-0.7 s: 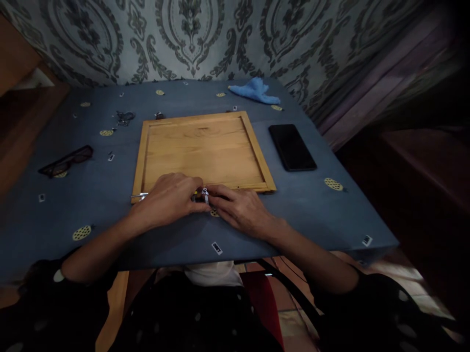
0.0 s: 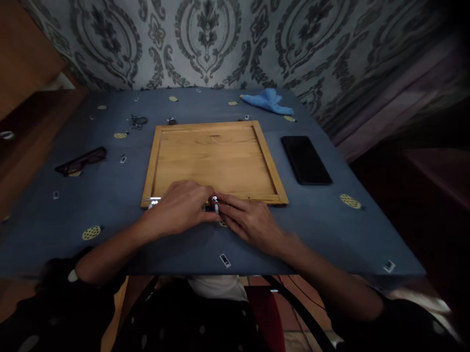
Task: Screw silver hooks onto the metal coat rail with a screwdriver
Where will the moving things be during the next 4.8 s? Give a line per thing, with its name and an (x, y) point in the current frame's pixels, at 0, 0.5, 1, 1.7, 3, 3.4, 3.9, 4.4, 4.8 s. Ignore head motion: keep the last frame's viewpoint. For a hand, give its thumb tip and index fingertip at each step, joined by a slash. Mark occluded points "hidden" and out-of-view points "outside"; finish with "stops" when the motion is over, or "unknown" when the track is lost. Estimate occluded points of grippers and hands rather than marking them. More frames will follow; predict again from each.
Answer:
yellow and black screwdriver: hidden hidden (204, 153) (215, 168) (222, 168) (224, 169) (219, 166) stops

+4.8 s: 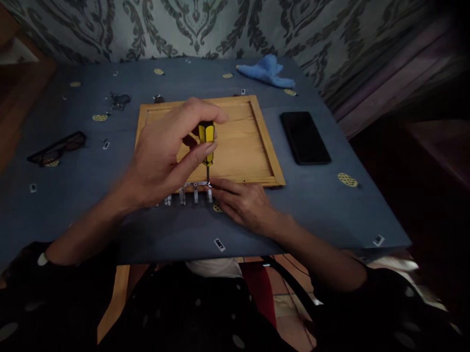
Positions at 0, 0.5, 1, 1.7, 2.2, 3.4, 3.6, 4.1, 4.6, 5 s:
yellow and black screwdriver: (208, 144) (210, 149) (210, 148) (206, 147) (209, 149) (213, 151) (212, 150) (211, 153) stops
left hand: (216, 146)/(232, 128) (220, 154)/(236, 127) (218, 156)/(236, 124) (210, 153)/(233, 115) (212, 156)/(234, 121) (222, 157)/(236, 126) (220, 157)/(236, 123) (218, 159)/(236, 129) (216, 159)/(235, 129) (212, 158)/(235, 129)
right hand: (218, 196)/(203, 188) (219, 197)/(206, 190) (219, 197)/(205, 190) (218, 196)/(205, 189) (218, 196)/(206, 190) (218, 196)/(205, 190) (218, 197)/(205, 190) (217, 200)/(205, 190) (210, 204)/(206, 191) (210, 204)/(205, 191)

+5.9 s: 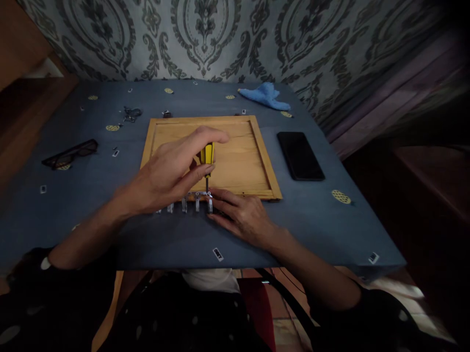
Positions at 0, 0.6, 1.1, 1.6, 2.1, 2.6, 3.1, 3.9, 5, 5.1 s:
yellow and black screwdriver: (208, 160) (211, 164) (212, 165) (211, 164) (196, 147) (182, 195) (184, 200) (184, 199) (208, 183) (210, 184)
left hand: (210, 165)/(227, 141) (210, 166)/(230, 144) (220, 170)/(233, 146) (220, 169)/(228, 148) (203, 143)/(212, 115) (201, 210)/(195, 186) (198, 208)/(198, 194) (197, 209)/(198, 196) (235, 102)/(196, 169) (239, 101)/(198, 170)

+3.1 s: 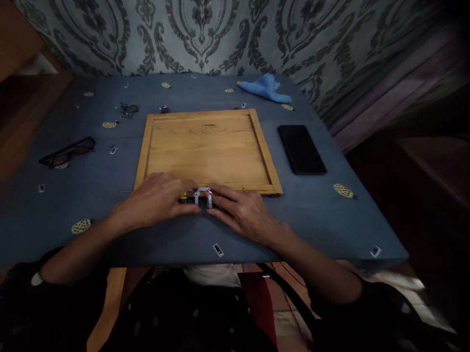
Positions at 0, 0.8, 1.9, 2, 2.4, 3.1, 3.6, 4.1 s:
yellow and black screwdriver: (183, 197) (183, 196) (205, 178) (207, 178) (210, 180) (215, 156) stops
left hand: (197, 204)/(197, 190) (196, 206)/(197, 193) (231, 90)/(193, 164) (235, 88)/(195, 165) (242, 107)/(199, 167) (242, 152)/(220, 157) (223, 158)/(222, 162) (220, 157)/(211, 162)

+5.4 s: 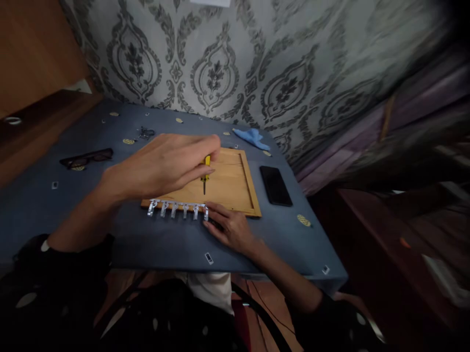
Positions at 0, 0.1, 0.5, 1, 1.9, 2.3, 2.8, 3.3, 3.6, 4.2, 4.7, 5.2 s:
yellow and black screwdriver: (206, 164) (204, 169) (197, 205) (172, 155) (223, 173) (226, 177) (216, 193) (228, 184) (213, 194) (214, 192) (220, 181) (213, 193)
left hand: (210, 166)/(205, 165) (209, 170)/(205, 167) (195, 191)/(203, 185) (170, 137)/(177, 133) (221, 169)/(218, 177) (226, 175)/(221, 184) (225, 179)/(223, 185) (231, 184)/(224, 187) (230, 179)/(223, 188) (229, 182)/(223, 183) (229, 184)/(218, 185) (225, 184)/(216, 186)

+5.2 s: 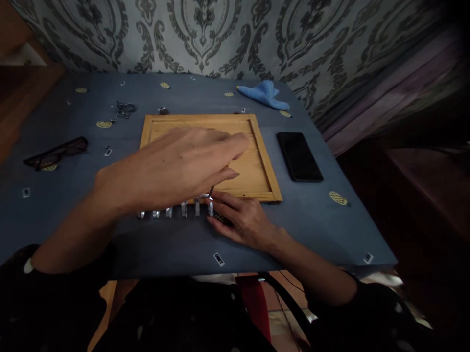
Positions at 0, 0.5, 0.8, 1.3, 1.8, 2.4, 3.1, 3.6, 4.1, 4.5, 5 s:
yellow and black screwdriver: (214, 186) (226, 173) (213, 191) (214, 190) (216, 182) (213, 185) (215, 188) (213, 178) (211, 167) (215, 177) (216, 190)
left hand: (230, 170)/(217, 174) (227, 170)/(218, 177) (228, 171)/(221, 178) (232, 167)/(226, 178) (227, 166)/(235, 164) (224, 167)/(232, 172) (230, 171)/(224, 176) unknown

